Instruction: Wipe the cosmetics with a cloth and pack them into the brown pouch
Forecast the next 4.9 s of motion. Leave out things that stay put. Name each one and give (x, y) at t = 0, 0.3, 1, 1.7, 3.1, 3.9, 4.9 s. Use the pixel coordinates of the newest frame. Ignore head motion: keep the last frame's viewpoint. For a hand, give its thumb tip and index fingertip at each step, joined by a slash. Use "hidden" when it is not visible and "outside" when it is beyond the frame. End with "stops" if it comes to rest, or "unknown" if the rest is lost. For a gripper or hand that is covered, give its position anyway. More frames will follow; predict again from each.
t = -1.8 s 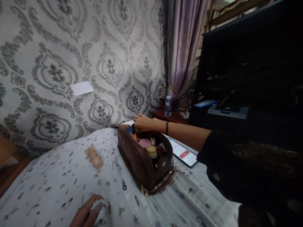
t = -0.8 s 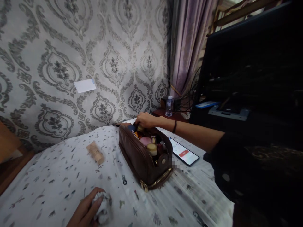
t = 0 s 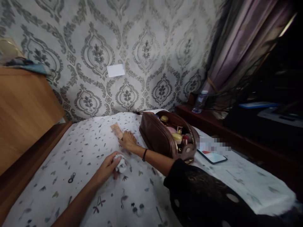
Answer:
peach cosmetic tube: (118, 132) (119, 132) (120, 158) (122, 158) (123, 158) (121, 158) (118, 163)
small white cloth: (121, 165) (114, 156) (123, 156) (109, 155) (120, 156) (105, 153) (98, 160)
left hand: (123, 156)/(122, 161) (115, 149)/(115, 152) (122, 156)/(126, 151) (109, 155)/(114, 151) (118, 157)/(122, 152) (104, 154)/(108, 150) (99, 162)/(104, 158)
right hand: (120, 140)/(123, 135) (120, 138)/(123, 136) (130, 165)/(129, 158) (132, 166)/(131, 161) (131, 166)/(130, 159) (131, 160)/(131, 156) (132, 169)/(128, 161)

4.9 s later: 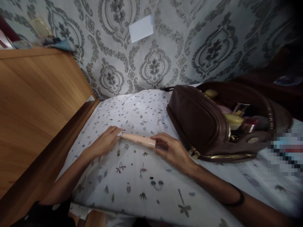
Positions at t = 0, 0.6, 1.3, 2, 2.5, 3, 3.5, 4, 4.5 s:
peach cosmetic tube: (139, 140) (142, 143) (139, 144) (128, 141) (135, 147) (138, 150) (136, 153) (135, 152) (134, 145)
small white cloth: (120, 134) (123, 138) (128, 142) (151, 145) (116, 142) (131, 143) (148, 145) (115, 152) (114, 140)
left hand: (121, 136)/(125, 133) (130, 145)/(138, 137) (127, 147)/(131, 136) (149, 152)/(153, 140) (122, 147)/(117, 142) (128, 152)/(120, 146) (154, 163)/(149, 148) (123, 156)/(121, 149) (118, 128)/(115, 138)
right hand: (154, 149)/(150, 140) (151, 151)/(151, 141) (151, 150)/(149, 143) (149, 152)/(150, 139) (148, 153)/(147, 142) (150, 154)/(147, 145) (150, 157)/(144, 140) (149, 156)/(143, 148) (145, 152)/(142, 145)

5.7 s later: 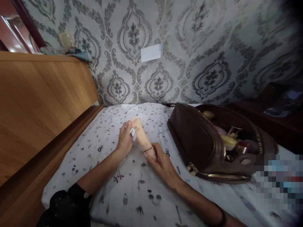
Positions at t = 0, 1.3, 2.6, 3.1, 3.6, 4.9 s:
peach cosmetic tube: (143, 139) (171, 144) (161, 145) (161, 144) hidden (215, 127)
small white cloth: (133, 134) (139, 156) (129, 154) (130, 152) (137, 161) (152, 172)
left hand: (130, 120)/(133, 126) (146, 145)/(147, 141) (140, 136)/(138, 148) (131, 131)/(136, 143) (139, 141)/(140, 152) (159, 158)/(154, 168)
right hand: (145, 152)/(146, 151) (146, 150)/(146, 144) (150, 154)/(151, 142) (150, 149)/(153, 138) unknown

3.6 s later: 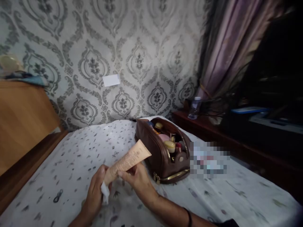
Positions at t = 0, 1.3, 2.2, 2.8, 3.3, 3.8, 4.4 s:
small white cloth: (105, 192) (130, 203) (113, 198) (81, 187) hidden hidden hidden
left hand: (105, 166)/(109, 178) (126, 179)/(124, 192) (120, 172)/(115, 184) (94, 168)/(95, 158) (133, 136)/(130, 140) (146, 106)/(145, 105) (145, 108)/(146, 108)

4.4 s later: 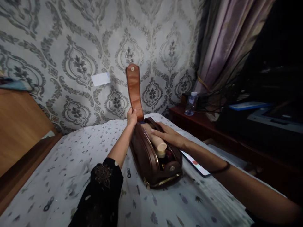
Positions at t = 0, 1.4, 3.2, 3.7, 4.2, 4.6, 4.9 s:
brown leather pouch: (155, 155) (155, 155) (152, 156) (153, 156) (158, 162) (158, 160) (160, 161)
left hand: (136, 108)/(138, 107) (138, 110)/(139, 107) outside outside (143, 157)/(141, 139) (162, 156)/(167, 134) (154, 137)/(149, 123)
right hand: (150, 129)/(149, 124) (151, 130)/(150, 123) (155, 135)/(149, 127) (153, 132)/(148, 128) (156, 134)/(153, 128) (166, 153)/(160, 131) (168, 148)/(160, 131)

